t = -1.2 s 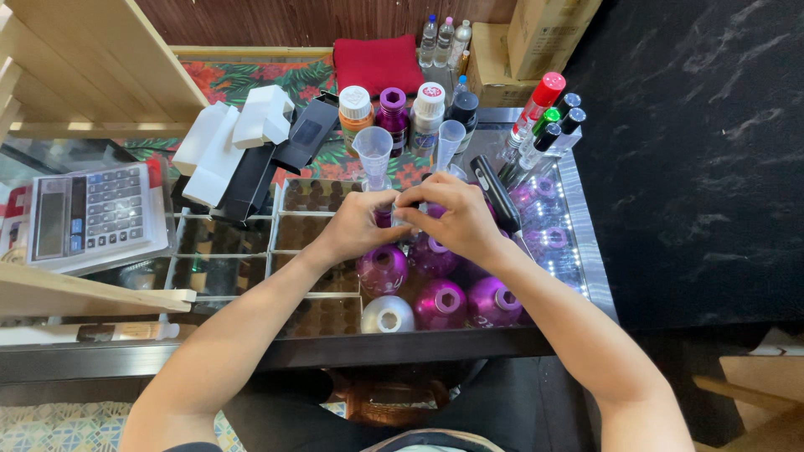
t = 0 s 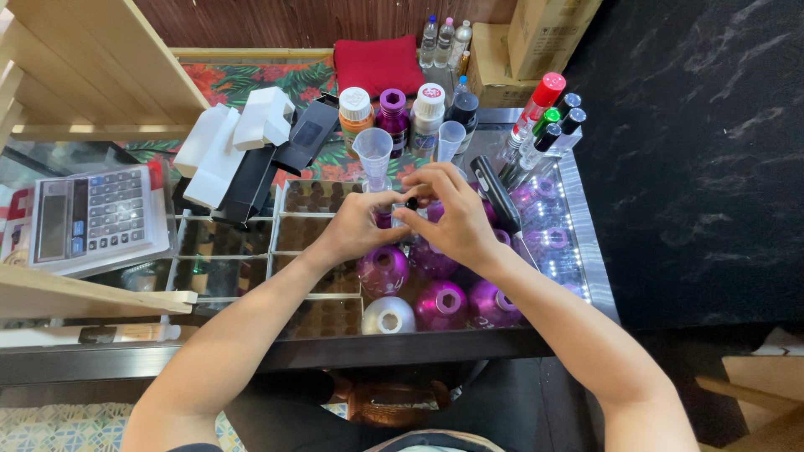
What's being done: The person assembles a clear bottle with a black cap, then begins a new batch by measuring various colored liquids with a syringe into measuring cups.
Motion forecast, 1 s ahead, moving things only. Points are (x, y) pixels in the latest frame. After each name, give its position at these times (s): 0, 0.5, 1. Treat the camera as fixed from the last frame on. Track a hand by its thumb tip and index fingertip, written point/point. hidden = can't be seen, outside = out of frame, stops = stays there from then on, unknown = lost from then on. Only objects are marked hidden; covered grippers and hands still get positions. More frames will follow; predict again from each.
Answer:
small black cap: hidden (409, 208) (423, 193)
right hand: (398, 207)/(402, 182) (405, 215)/(391, 204) (412, 197)/(402, 178)

